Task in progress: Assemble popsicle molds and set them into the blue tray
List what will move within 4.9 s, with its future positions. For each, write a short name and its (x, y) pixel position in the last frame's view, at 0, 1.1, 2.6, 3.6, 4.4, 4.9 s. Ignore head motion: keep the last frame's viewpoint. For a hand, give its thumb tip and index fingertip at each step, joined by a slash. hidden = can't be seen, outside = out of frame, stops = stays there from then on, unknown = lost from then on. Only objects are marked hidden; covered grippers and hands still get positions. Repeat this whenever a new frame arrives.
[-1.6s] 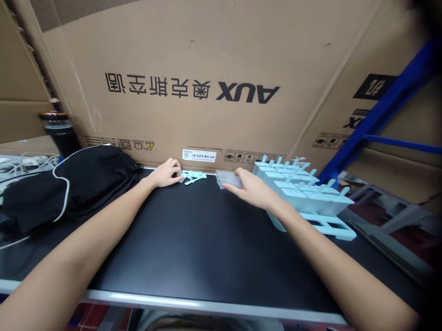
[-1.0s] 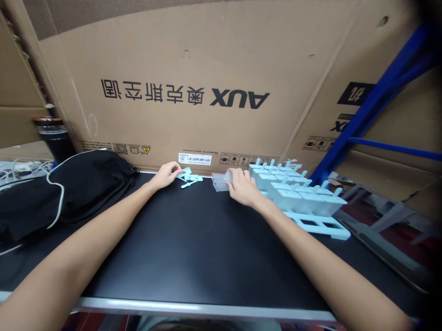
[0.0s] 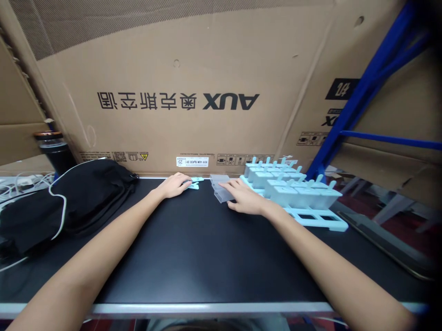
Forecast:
translucent popsicle mold: (325, 200) hidden (252, 157) (202, 170) (220, 174) (219, 172)
light blue popsicle stick lid: (329, 190) hidden (240, 147) (196, 175) hidden hidden
left hand: (191, 183)/(193, 182) (198, 187)/(192, 182) (189, 176)/(190, 175) (191, 182)/(186, 177) (202, 187)/(205, 181) (201, 186)/(200, 185)

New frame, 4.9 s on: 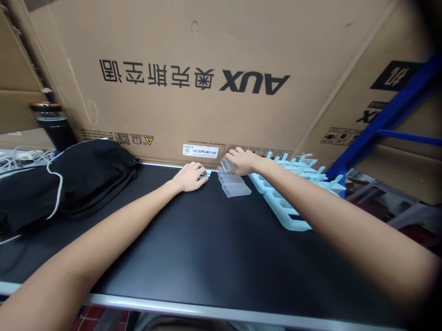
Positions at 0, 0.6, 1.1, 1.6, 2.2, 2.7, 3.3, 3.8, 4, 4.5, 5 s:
left hand: (209, 178)/(207, 177) (217, 187)/(219, 185) (219, 191)/(223, 184) (219, 188)/(222, 183) (218, 188)/(222, 184) (218, 187)/(224, 183) (219, 186)/(222, 177) (220, 186)/(222, 176) (220, 186)/(223, 175) (220, 187)/(221, 179) (220, 187)/(222, 180)
right hand: (233, 173)/(226, 162) (230, 175)/(226, 163) (230, 174)/(227, 164) (231, 168)/(228, 161) (244, 197)/(243, 192) (243, 197)/(239, 190) (246, 198)/(242, 191) (247, 196)/(244, 193) (248, 196)/(244, 192) (241, 191)/(240, 183) (232, 180)/(232, 174)

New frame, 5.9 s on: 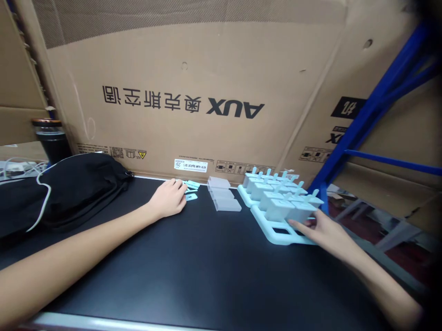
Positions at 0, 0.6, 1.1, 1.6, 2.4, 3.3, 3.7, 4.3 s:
translucent popsicle mold: (300, 215) (300, 212) (311, 179) (209, 172) (218, 185) stops
light blue popsicle stick lid: (305, 204) (307, 201) (324, 165) (200, 174) hidden hidden hidden hidden
left hand: (185, 196)/(184, 194) (184, 196)/(181, 195) (184, 193)/(181, 192) (185, 190)/(179, 187) (192, 198)/(190, 189) (201, 201)/(198, 194) (204, 203)/(206, 197) (208, 204)/(212, 197)
right hand: (288, 216)/(301, 216) (287, 214)/(302, 219) (293, 181)/(306, 172) (198, 184)/(203, 174) (219, 191)/(220, 183) (222, 195)/(216, 187) (222, 193)/(219, 187) (227, 192)/(222, 188)

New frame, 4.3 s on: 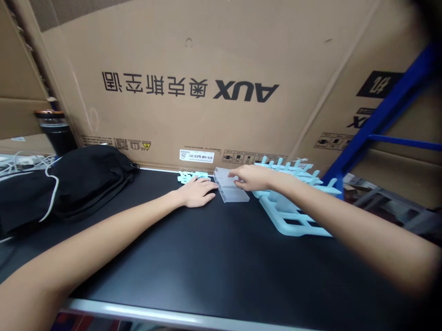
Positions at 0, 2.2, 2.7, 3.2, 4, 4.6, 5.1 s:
translucent popsicle mold: hidden (318, 198) (293, 171) (267, 141) (209, 158) (219, 173) (247, 186)
light blue popsicle stick lid: hidden (325, 188) (295, 161) (263, 132) (202, 163) hidden hidden
left hand: (216, 195)/(220, 188) (206, 186)/(198, 182) (209, 183)/(199, 183) (187, 181)/(182, 173) (187, 183)/(181, 182) (189, 185)/(186, 178) (209, 207)/(206, 207)
right hand: (235, 183)/(230, 178) (308, 197)/(322, 198) unknown

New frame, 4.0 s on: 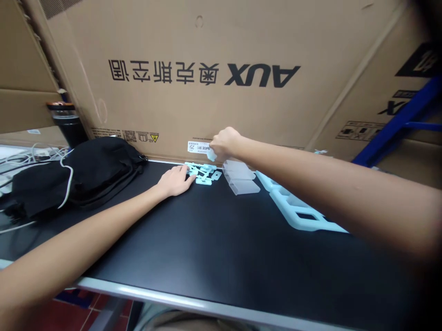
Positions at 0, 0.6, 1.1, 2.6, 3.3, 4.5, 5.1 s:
translucent popsicle mold: (218, 149) (229, 164) (259, 178) (247, 183) stops
left hand: (196, 175)/(189, 174) (198, 176)/(195, 169) (219, 198)/(215, 198) (216, 199)/(215, 199) (216, 199)/(216, 198) (230, 184)/(232, 184) (227, 184)/(228, 186)
right hand: (213, 161)/(218, 153) (217, 176)/(226, 158) (248, 181)/(255, 175) (239, 189)/(245, 178) (293, 181)/(313, 182) (284, 194)/(304, 207) (287, 193)/(306, 193)

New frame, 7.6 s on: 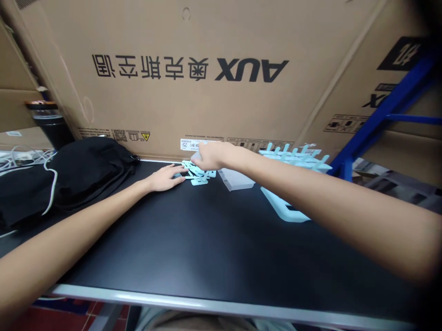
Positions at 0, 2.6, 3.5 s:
translucent popsicle mold: (199, 157) (162, 162) (162, 162)
translucent popsicle mold: hidden (308, 178) (219, 147)
light blue popsicle stick lid: hidden (317, 166) (209, 146)
right hand: (193, 161)/(199, 150) (294, 180)/(310, 176) (204, 155)/(214, 143)

